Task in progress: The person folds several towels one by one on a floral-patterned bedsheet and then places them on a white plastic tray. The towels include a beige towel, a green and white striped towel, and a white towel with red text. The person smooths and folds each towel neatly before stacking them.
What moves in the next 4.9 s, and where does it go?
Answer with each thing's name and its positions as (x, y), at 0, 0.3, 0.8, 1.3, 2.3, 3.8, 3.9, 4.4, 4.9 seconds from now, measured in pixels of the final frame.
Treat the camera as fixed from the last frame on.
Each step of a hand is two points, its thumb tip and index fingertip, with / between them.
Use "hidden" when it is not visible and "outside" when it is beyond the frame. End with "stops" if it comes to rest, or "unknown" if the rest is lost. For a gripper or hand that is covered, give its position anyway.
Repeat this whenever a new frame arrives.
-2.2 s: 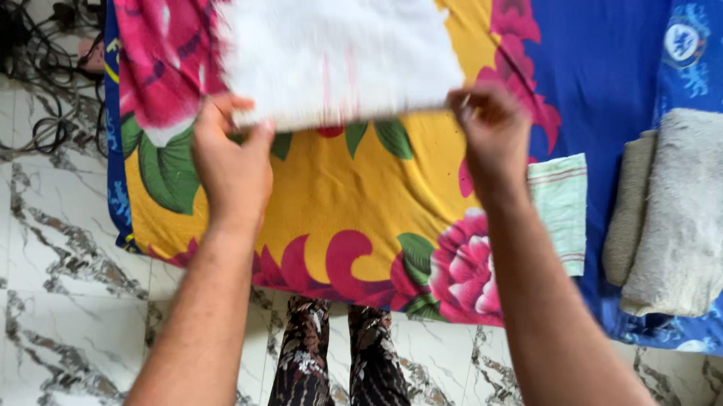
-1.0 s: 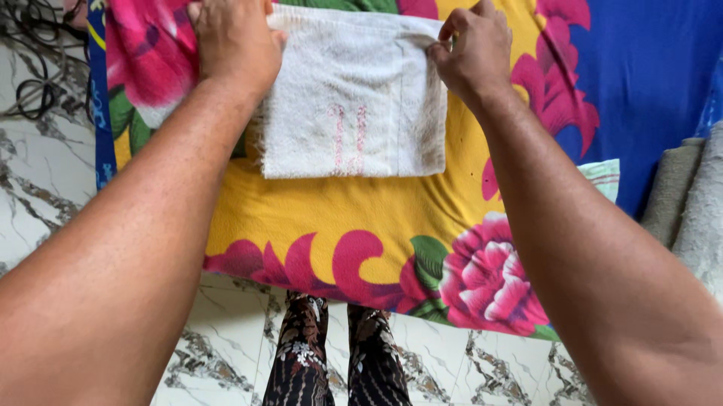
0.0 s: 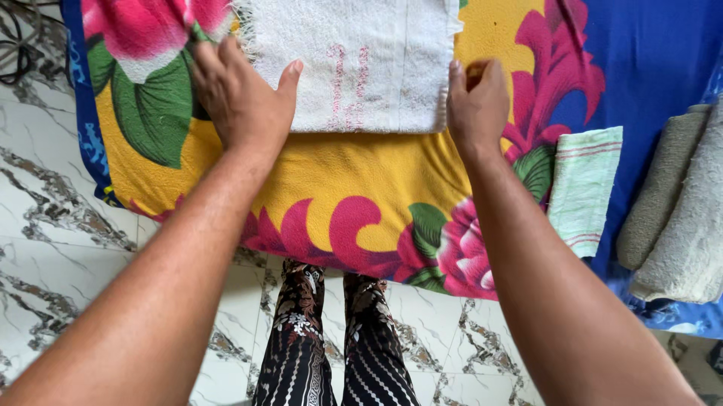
white towel with red text: (350, 59) (353, 66) (357, 100) (371, 53) (373, 52) (623, 196) (612, 197) (580, 178) (465, 135)
green and white striped towel: (584, 189) (584, 189) (584, 189) (584, 189) (584, 189) hidden hidden (620, 160) (541, 131)
left hand: (299, 65)/(230, 36) (294, 81)/(276, 79) (283, 121)/(256, 109) (345, 40)/(330, 34) (350, 63)/(311, 12) (670, 141)/(656, 115) (640, 142)/(612, 109) (590, 187)/(576, 179) (468, 101)/(464, 78)
right hand: (454, 65)/(469, 74) (431, 92)/(431, 93) (455, 124)/(465, 109) (426, 26)/(446, 17) (402, 77)/(381, 89) (650, 216)/(639, 226) (626, 219)/(649, 210) (594, 197)/(593, 201) (494, 155)/(468, 135)

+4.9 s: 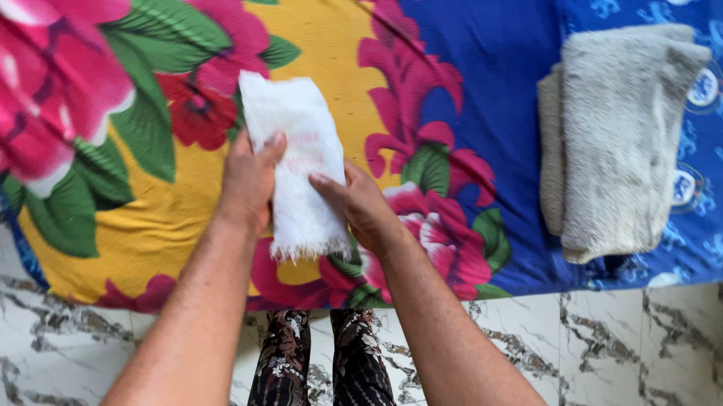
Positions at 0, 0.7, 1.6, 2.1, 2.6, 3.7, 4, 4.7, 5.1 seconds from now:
white towel with red text: (297, 164) (221, 153) (231, 151) stops
green and white striped towel: (408, 134) (258, 130) (270, 143) stops
folded beige towel stack: (618, 141) (618, 141) (618, 141) (618, 141) (619, 137) (366, 131) (360, 130) (350, 124) (349, 128)
left hand: (283, 135)/(281, 116) (212, 239)/(200, 242) (228, 141)/(208, 98) (545, 176)/(483, 146) (633, 138)/(596, 139) (384, 96)/(365, 50) (367, 98)/(352, 53) (353, 116)/(293, 109) (312, 165)/(271, 122)
right hand: (310, 175)/(304, 162) (258, 234)/(280, 210) (296, 177)/(310, 131) (576, 168)/(642, 141) (629, 158)/(661, 135) (379, 102)/(391, 57) (376, 104)/(392, 61) (386, 149)/(428, 119) (319, 177)/(332, 136)

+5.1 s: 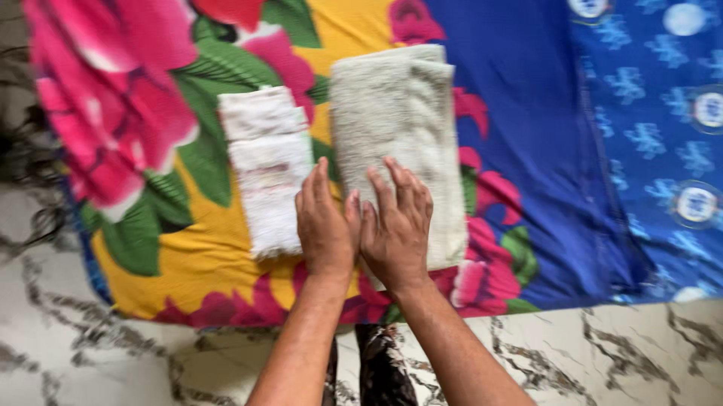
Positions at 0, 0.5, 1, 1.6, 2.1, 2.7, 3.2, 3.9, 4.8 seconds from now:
white towel with red text: (269, 171) (268, 173) (273, 171) (261, 204) (262, 252) hidden hidden hidden outside
green and white striped towel: (304, 130) (302, 137) (307, 136) (295, 182) hidden hidden hidden hidden hidden
left hand: (354, 196)/(319, 160) (257, 170)/(210, 171) (274, 187)/(268, 187) (250, 224)/(274, 216) (250, 253)/(273, 236) unknown
right hand: (364, 208)/(376, 172) (278, 185)/(304, 159) (276, 190)/(323, 174) (303, 226)/(310, 220) (282, 271)/(279, 259) unknown

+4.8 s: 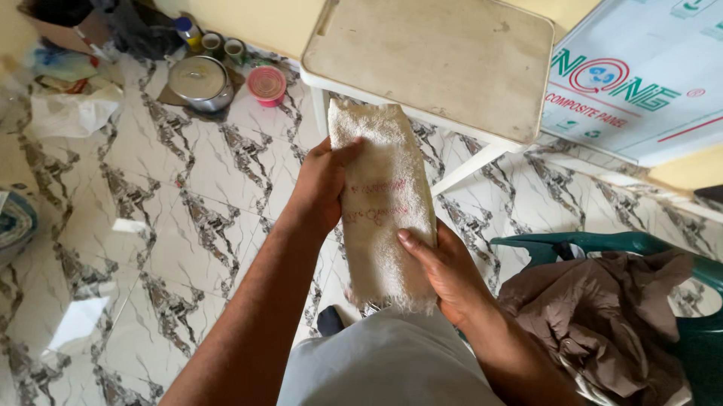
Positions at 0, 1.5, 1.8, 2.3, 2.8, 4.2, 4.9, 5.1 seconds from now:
white towel with red text: (382, 205) (373, 29) (375, 26) (370, 5) (370, 5) (370, 5) hidden hidden
left hand: (358, 139)/(367, 138) outside outside outside (368, 1)/outside (474, 197)/(506, 170) outside outside
right hand: (403, 232)/(399, 226) (379, 7)/(391, 17) (375, 10)/(391, 18) outside outside (439, 213)/(461, 210) outside outside

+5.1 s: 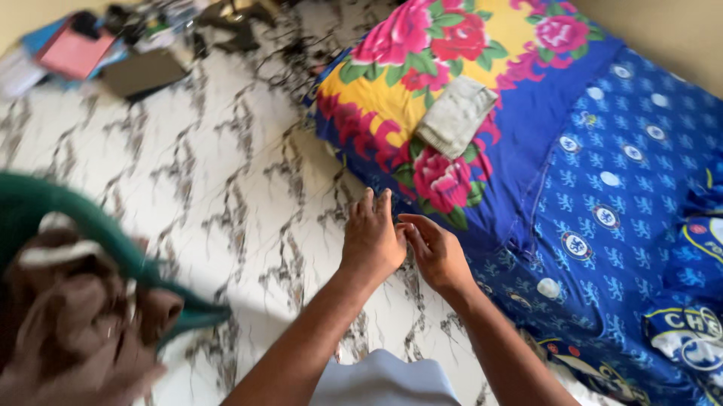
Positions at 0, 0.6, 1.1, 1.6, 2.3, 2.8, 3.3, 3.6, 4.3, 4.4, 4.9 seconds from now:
folded beige towel stack: (456, 116) (456, 116) (456, 116) (456, 116) (459, 111) (491, 91) (536, 71) (540, 113) outside outside outside
left hand: (404, 226)/(384, 185) (460, 99)/(455, 78) (476, 75)/(469, 60) (456, 103)/(462, 87) (463, 85)/(450, 96) (494, 59)/(491, 67) (552, 23)/(554, 42) (574, 56)/(574, 84) outside outside outside
right hand: (408, 227)/(404, 218) (463, 100)/(470, 85) (470, 76)/(485, 62) (453, 105)/(465, 95) (478, 101)/(464, 120) (518, 82)/(507, 107) (576, 68)/(561, 91) (576, 123)/(554, 146) outside outside outside

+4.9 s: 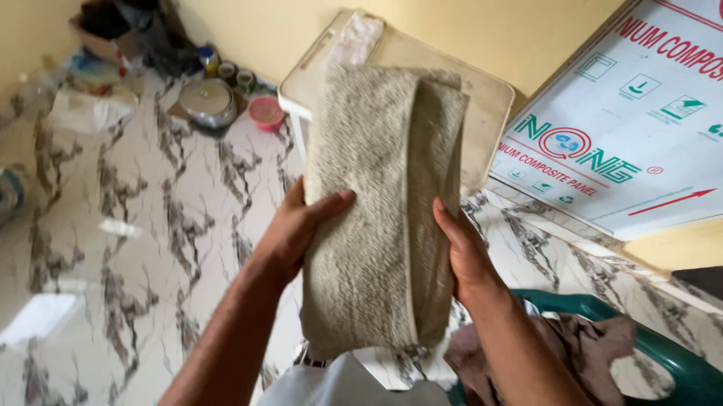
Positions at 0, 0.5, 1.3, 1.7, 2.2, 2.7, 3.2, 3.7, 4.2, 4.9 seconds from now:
folded beige towel stack: (382, 209) (427, 77) (443, 53) (446, 46) (446, 41) (442, 64) (476, 61) (467, 68) stops
left hand: (348, 194)/(332, 173) (407, 64)/(382, 71) (431, 46)/(412, 41) (437, 37)/(418, 53) (450, 31)/(440, 7) (443, 33)/(418, 50) (473, 39)/(459, 51) (466, 51)/(436, 45) (469, 52)/(471, 42) (342, 50)/(318, 38)
right hand: (439, 202)/(418, 190) (459, 87)/(449, 92) (463, 60)/(475, 74) (460, 52)/(466, 70) (454, 30)/(478, 19) (466, 53)/(463, 77) (492, 52)/(501, 67) (480, 64)/(509, 75) (474, 52)/(486, 40) (363, 55)/(380, 52)

